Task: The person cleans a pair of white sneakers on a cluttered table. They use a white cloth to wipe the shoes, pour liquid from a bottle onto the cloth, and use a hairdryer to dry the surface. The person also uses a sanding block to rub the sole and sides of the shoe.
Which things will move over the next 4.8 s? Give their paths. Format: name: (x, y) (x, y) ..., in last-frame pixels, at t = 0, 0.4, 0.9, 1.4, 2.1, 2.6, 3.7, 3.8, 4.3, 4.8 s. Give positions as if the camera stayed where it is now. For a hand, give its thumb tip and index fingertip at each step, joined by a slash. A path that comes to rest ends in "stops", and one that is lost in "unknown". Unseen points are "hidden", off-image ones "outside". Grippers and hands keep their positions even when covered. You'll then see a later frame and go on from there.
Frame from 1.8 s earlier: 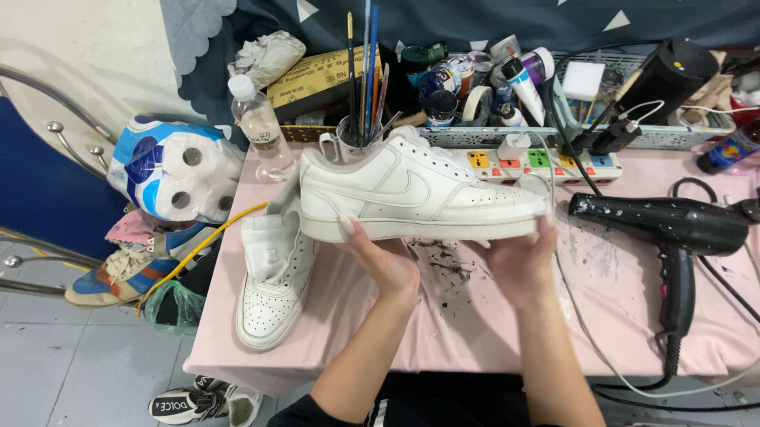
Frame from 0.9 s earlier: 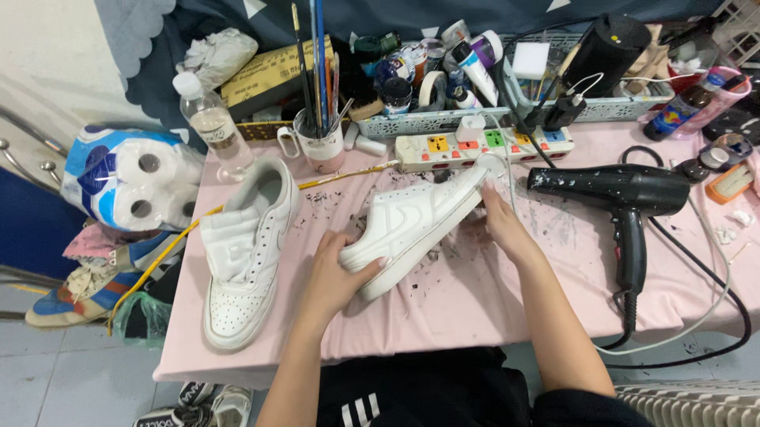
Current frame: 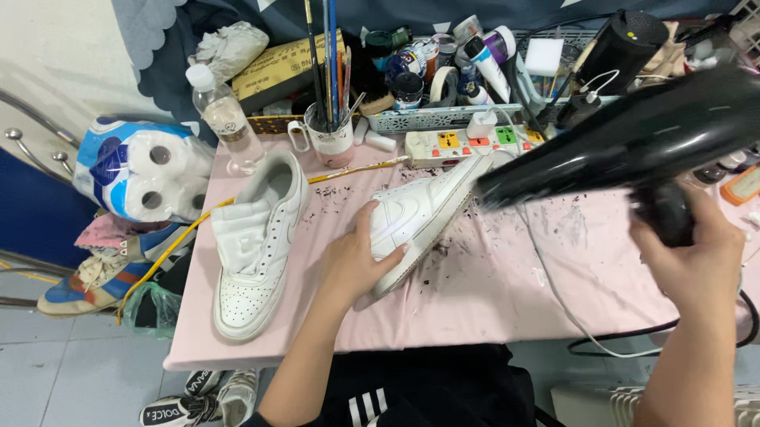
white leather sneaker: (422, 219) (400, 221) (424, 210) (405, 226) (417, 225) (418, 219) (423, 198) stops
black hair dryer: (647, 136) (507, 162) (613, 99) (534, 143) (603, 192) stops
dark gray sandpaper: hidden hidden hidden hidden hidden hidden (410, 194) (421, 217) (431, 215) (425, 211)
left hand: (403, 250)/(372, 201) (392, 242)/(374, 201) (419, 250)/(435, 214) (390, 240)/(367, 200) (389, 209)/(384, 223) (389, 211)/(394, 223) (397, 219)/(390, 204) (404, 232)/(399, 225) (402, 223)/(402, 220) (391, 212)/(396, 197)
right hand: (634, 222)/(662, 198) (557, 218)/(571, 171) (629, 176)/(658, 150) (576, 208)/(596, 178) (605, 238)/(622, 247) (454, 110)/(439, 99) (436, 213)/(432, 193) (434, 227)/(428, 198) (446, 217)/(436, 219) (443, 235)/(433, 226)

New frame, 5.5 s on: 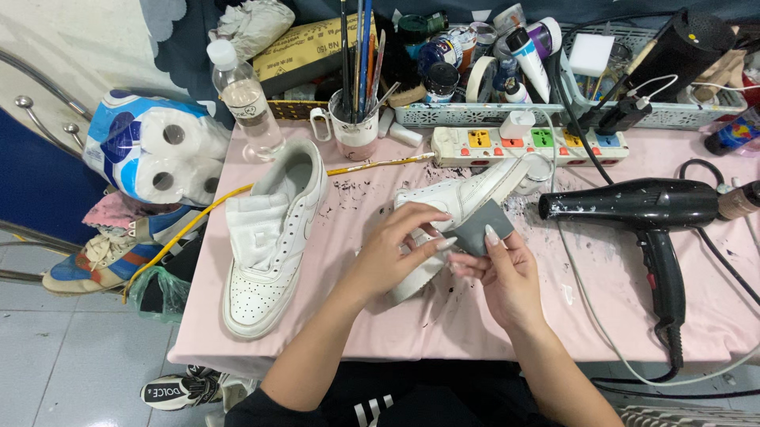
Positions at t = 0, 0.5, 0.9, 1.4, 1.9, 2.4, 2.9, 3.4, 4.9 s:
dark gray sandpaper: (481, 229) (459, 232) (458, 236) (472, 242) (514, 171) (490, 129) (493, 105) (497, 134) (515, 249)
gold-handled scissors: hidden hidden hidden hidden hidden hidden (650, 47) (590, 255) (577, 297)
left hand: (441, 244)/(445, 218) (442, 239)/(439, 230) (443, 247)/(439, 234) (460, 251)/(457, 239) (509, 178)/(503, 163) (496, 142)/(490, 128) (491, 99)/(486, 99) (491, 130)/(489, 129) (510, 249)/(498, 243)
right hand: (496, 237)/(483, 228) (475, 247)/(469, 246) (470, 252)/(463, 247) (492, 247)/(485, 260) (596, 73)/(597, 64) (590, 90)/(599, 91) (637, 42)/(641, 57) (631, 278)/(548, 271) (577, 313)/(553, 322)

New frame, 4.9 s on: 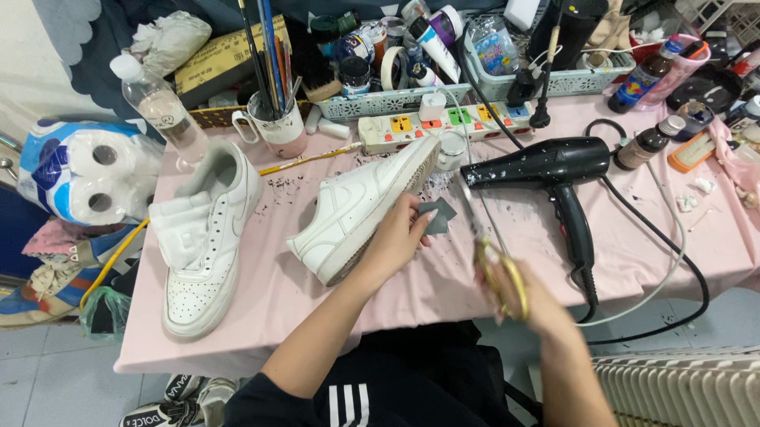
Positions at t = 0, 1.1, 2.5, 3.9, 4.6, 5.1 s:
white leather sneaker: (360, 211) (360, 211) (360, 211) (352, 200) (337, 178) (342, 175)
dark gray sandpaper: (436, 216) (433, 219) (447, 207) (404, 186) (356, 210) (339, 243)
gold-handled scissors: (490, 249) (485, 48) stops
left hand: (431, 217)/(421, 213) (426, 221)/(428, 219) (429, 212)/(439, 200) (334, 194)/(326, 191) (324, 187)/(311, 182) (326, 187)/(311, 187)
right hand: (490, 263)/(474, 276) (452, 170)/(459, 154) (461, 218)/(454, 200) (410, 202)/(403, 193) (369, 229)/(356, 222) (363, 240)/(344, 230)

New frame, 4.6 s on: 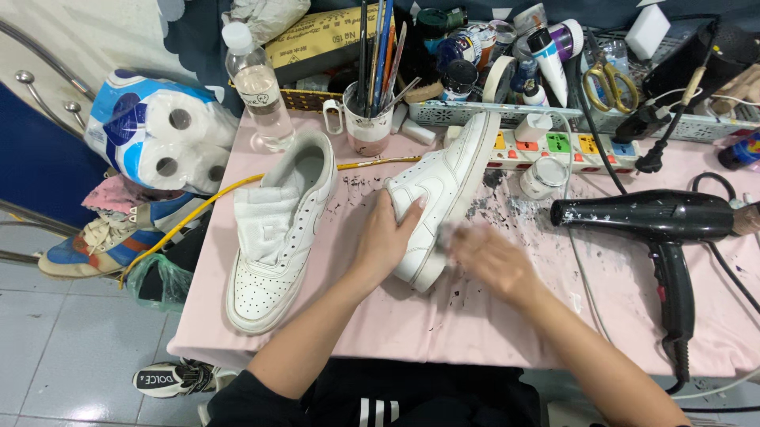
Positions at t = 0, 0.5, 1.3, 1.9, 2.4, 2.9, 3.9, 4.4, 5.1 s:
dark gray sandpaper: (446, 236) (425, 268) (446, 263) (452, 240) (454, 235) (449, 239) (423, 271) (448, 241) (419, 272)
right hand: (456, 259)/(445, 249) (451, 270)/(435, 257) (455, 283)/(448, 274) (460, 263)/(451, 250) (457, 255)/(451, 247) (454, 265)/(443, 254) (450, 283)/(436, 269) (458, 268)/(449, 251) (446, 279)/(430, 271)

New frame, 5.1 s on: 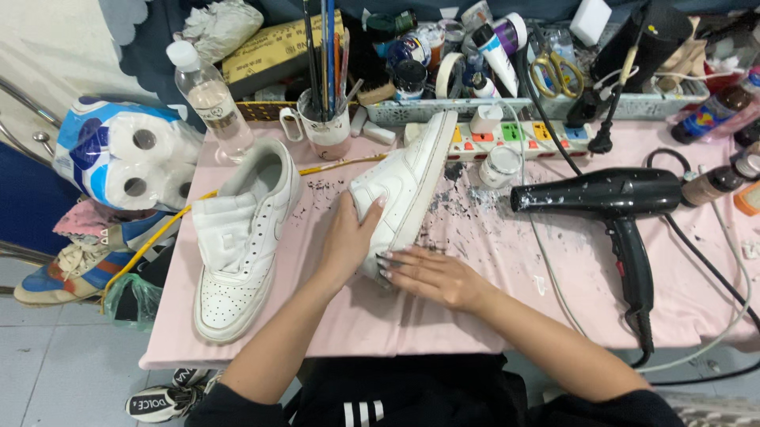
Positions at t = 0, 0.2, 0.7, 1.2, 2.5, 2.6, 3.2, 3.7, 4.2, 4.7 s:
dark gray sandpaper: (386, 266) (403, 234) (400, 241) (409, 236) (403, 239) (409, 222) (416, 209) (403, 234) (413, 209) (397, 230)
right hand: (413, 270)/(396, 263) (416, 261)/(402, 250) (412, 264)/(398, 257) (416, 261)/(406, 252) (421, 260)/(410, 241) (416, 258)/(408, 237) (415, 261)/(406, 233) (432, 239)/(415, 227) (422, 236)/(411, 223) (421, 237)/(403, 227)

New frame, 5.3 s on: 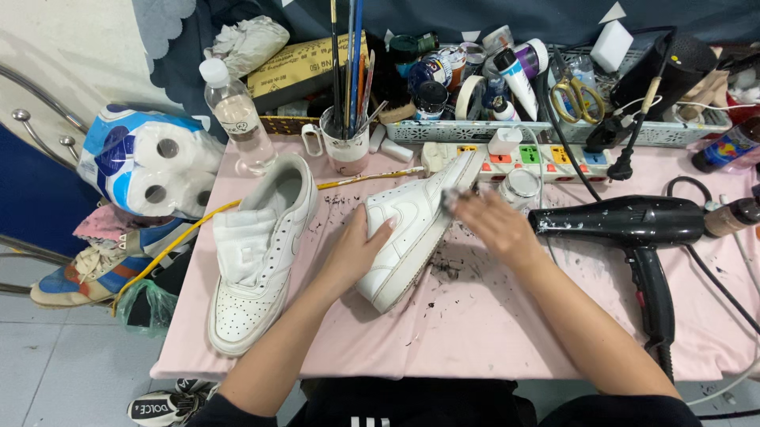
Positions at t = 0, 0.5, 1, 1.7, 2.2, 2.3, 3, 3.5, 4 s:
dark gray sandpaper: (451, 199) (473, 157) (470, 161) (474, 155) (455, 207) (439, 224) (399, 271) (443, 244) (392, 293)
right hand: (463, 208)/(453, 198) (492, 176)/(473, 159) (488, 182)/(469, 164) (493, 177)/(475, 160) (466, 222)/(452, 213) (453, 240)/(440, 231) (422, 294)/(406, 278) (467, 252)/(452, 241) (415, 302)/(403, 289)

